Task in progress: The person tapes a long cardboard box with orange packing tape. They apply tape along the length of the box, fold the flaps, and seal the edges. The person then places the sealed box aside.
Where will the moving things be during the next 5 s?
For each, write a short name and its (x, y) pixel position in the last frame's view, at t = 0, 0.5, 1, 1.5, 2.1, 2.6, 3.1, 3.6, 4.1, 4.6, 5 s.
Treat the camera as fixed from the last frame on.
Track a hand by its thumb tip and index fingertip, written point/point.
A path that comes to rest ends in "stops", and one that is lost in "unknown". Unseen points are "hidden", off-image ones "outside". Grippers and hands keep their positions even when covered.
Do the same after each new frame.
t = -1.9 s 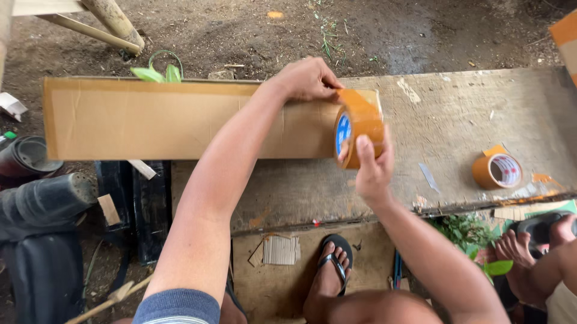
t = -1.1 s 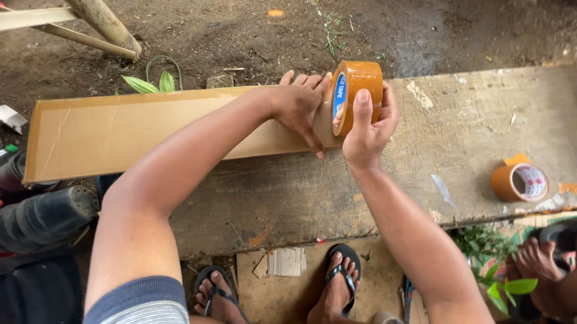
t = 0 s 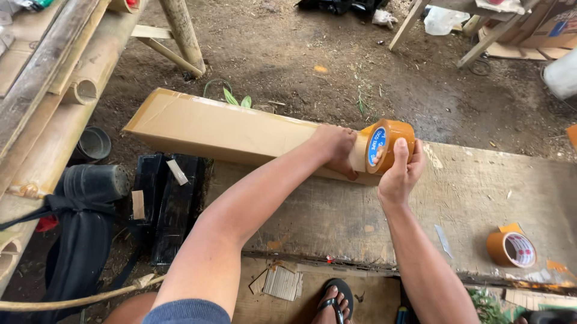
long cardboard box: (257, 137) (264, 137) (266, 136) (258, 191) (261, 190) (286, 157) (261, 136) (264, 133) (250, 137) (246, 158) (243, 163)
orange tape roll with blue core: (389, 147) (379, 202) (355, 220) (347, 301) (338, 289) (362, 237) (380, 197) (380, 188) (382, 190) (376, 207) (378, 193)
left hand: (353, 182)/(345, 142) (348, 184)/(348, 133) (346, 191)/(352, 128) (346, 229)/(360, 183) (357, 228)/(367, 182) (383, 173)/(390, 145) (365, 134)/(365, 135) (358, 166)/(369, 150) (350, 176)/(365, 157) (338, 193)/(341, 159) (345, 190)/(340, 167)
right hand: (403, 140)/(396, 140) (386, 186)/(379, 187) (362, 218)/(357, 212) (351, 306)/(341, 290) (342, 298)/(339, 277) (346, 228)/(351, 216) (380, 210)/(381, 199) (388, 189)/(382, 186) (386, 190)/(382, 185) (378, 207)/(373, 203) (387, 188)/(376, 189)

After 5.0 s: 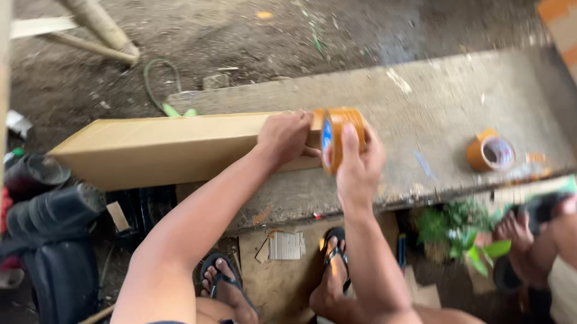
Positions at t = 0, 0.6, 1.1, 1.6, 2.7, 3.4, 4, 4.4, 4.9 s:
long cardboard box: (203, 147) (213, 120) (199, 89) (204, 73) (219, 142) (212, 156) stops
orange tape roll with blue core: (343, 140) (339, 152) (348, 96) (343, 60) (336, 193) (325, 216) (334, 220) stops
small metal cutter blade: (424, 165) (424, 165) (424, 165) (424, 165) (424, 165) (424, 165) (424, 165) (422, 160) (415, 149)
left hand: (317, 144)/(305, 122) (320, 135)/(299, 105) (321, 78)/(318, 67) (328, 126)/(315, 62) (321, 159)/(303, 136) (312, 158)/(329, 146) (339, 217)/(342, 184) (344, 221)/(346, 189) (345, 215)/(348, 188)
right hand: (350, 132)/(340, 135) (352, 145)/(342, 143) (369, 97)/(369, 85) (362, 27)/(350, 40) (350, 188)/(338, 188) (336, 205)/(322, 205) (419, 154)/(426, 146) (417, 160)/(426, 151) (411, 145)/(413, 137)

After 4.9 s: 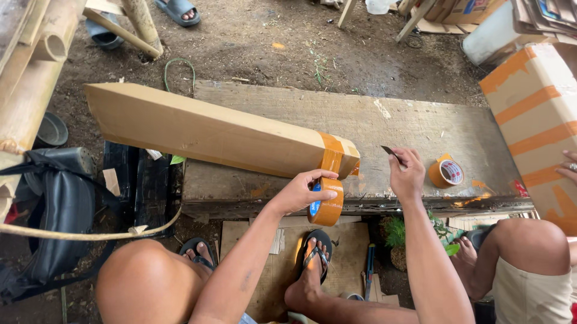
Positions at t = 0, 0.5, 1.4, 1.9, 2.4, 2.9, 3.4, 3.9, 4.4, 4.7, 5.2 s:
long cardboard box: (225, 131) (225, 131) (225, 133) (234, 127) (236, 123) (239, 95) (240, 92) (250, 92) (250, 92) (252, 89) (281, 164)
orange tape roll with blue core: (325, 201) (322, 201) (267, 221) (221, 205) (196, 215) (190, 213) (194, 212) (267, 167) (358, 186) (360, 184) (363, 181)
small metal cutter blade: (392, 154) (347, 165) hidden hidden hidden hidden hidden hidden hidden hidden hidden
left hand: (333, 196)/(336, 178) (335, 197)/(335, 178) (285, 231)/(280, 212) (242, 212)/(258, 175) (221, 220)/(228, 187) (216, 215)/(219, 185) (218, 214)/(221, 185) (281, 193)/(285, 127) (285, 318)/(309, 298) (292, 223)/(304, 196) (224, 167)/(202, 129)
right hand: (389, 153)/(391, 148) (361, 152)/(358, 151) (323, 159)/(349, 148) (380, 141)/(379, 152) (303, 186)/(310, 138) (331, 120)/(332, 91) (335, 105)/(332, 90) (278, 160)/(279, 139) (341, 169)/(351, 145) (267, 84)/(274, 71) (310, 145)/(303, 140)

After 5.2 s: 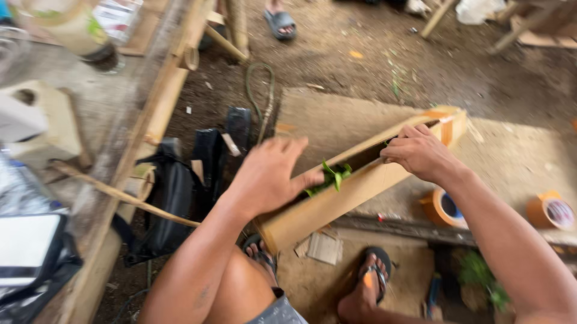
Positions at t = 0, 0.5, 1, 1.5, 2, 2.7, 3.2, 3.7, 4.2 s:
long cardboard box: (361, 178) (382, 193) (359, 197) (361, 195) (369, 200) (360, 174) (363, 174) (338, 165) (329, 169)
left hand: (318, 179)/(300, 139) (321, 233)/(309, 231) (329, 221)/(325, 216) (335, 224)/(331, 219) (361, 263)/(344, 209) (308, 203)/(317, 176) (361, 181)/(352, 166) (328, 174)/(319, 158) (397, 161)/(398, 141)
right hand: (391, 162)/(383, 156) (397, 221)/(375, 202) (386, 207)/(386, 202) (376, 215)/(375, 218) (357, 238)/(374, 238) (389, 165)/(376, 161) (399, 159)/(396, 141) (407, 160)/(406, 138) (409, 167)/(414, 135)

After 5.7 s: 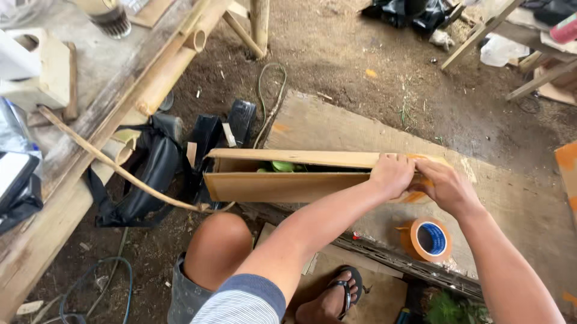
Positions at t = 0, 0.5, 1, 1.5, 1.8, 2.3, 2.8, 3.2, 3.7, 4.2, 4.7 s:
long cardboard box: (325, 176) (319, 188) (315, 188) (315, 188) (315, 188) (317, 191) (333, 190) (341, 187) (342, 189) (337, 185) (336, 188)
orange tape roll with blue core: (428, 239) (424, 236) (433, 233) (447, 207) (446, 191) (430, 200) (420, 207) (420, 211) (416, 219) (407, 220) (399, 221)
left hand: (405, 179)/(409, 161) (403, 175)/(403, 176) (419, 233)/(424, 209) (422, 119)/(419, 125) (414, 152)/(402, 161) (400, 159)/(386, 152) (412, 160)/(407, 166) (390, 185)/(397, 164) (394, 183)/(400, 167) (394, 180)/(414, 164) (389, 176)/(403, 160)
right hand: (413, 186)/(410, 161) (424, 227)/(428, 217) (414, 253)/(427, 243) (448, 210)/(450, 209) (478, 188)/(460, 182) (450, 204)/(443, 203) (434, 217)/(427, 213) (426, 211)/(414, 200) (423, 208)/(412, 213) (413, 209)/(402, 215) (403, 209)/(392, 214)

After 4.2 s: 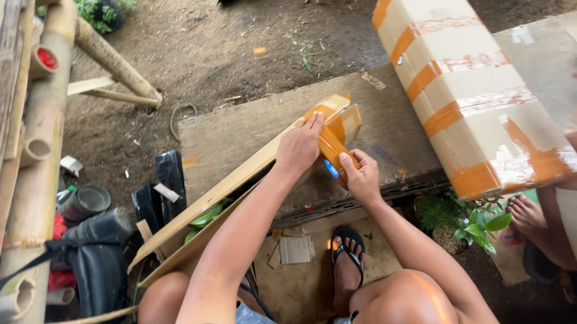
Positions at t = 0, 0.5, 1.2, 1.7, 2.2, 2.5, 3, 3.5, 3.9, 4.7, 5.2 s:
long cardboard box: (248, 184) (253, 186) (226, 163) (211, 138) (206, 133) (205, 134) (213, 132) (213, 149) (238, 192) (229, 149) (219, 146)
orange tape roll with blue core: (341, 166) (336, 170) (322, 138) (288, 77) (288, 72) (291, 72) (320, 124) (323, 145) (352, 183) (309, 90) (305, 78)
left hand: (313, 138)/(320, 112) (308, 136)/(309, 115) (297, 112)/(306, 105) (281, 81)/(278, 79) (295, 131)/(269, 80) (295, 124)/(269, 80) (291, 124)/(268, 79) (292, 138)/(281, 88) (313, 169)/(314, 132) (300, 123)/(283, 104) (321, 143)/(291, 104)
right hand: (342, 151)/(339, 161) (336, 156)/(332, 166) (324, 124)/(319, 127) (294, 64)/(292, 67) (295, 62)/(294, 67) (290, 48)/(293, 63) (318, 103)/(316, 113) (329, 133)/(324, 137) (357, 165)/(351, 169) (317, 71)/(312, 81) (310, 50)/(305, 58)

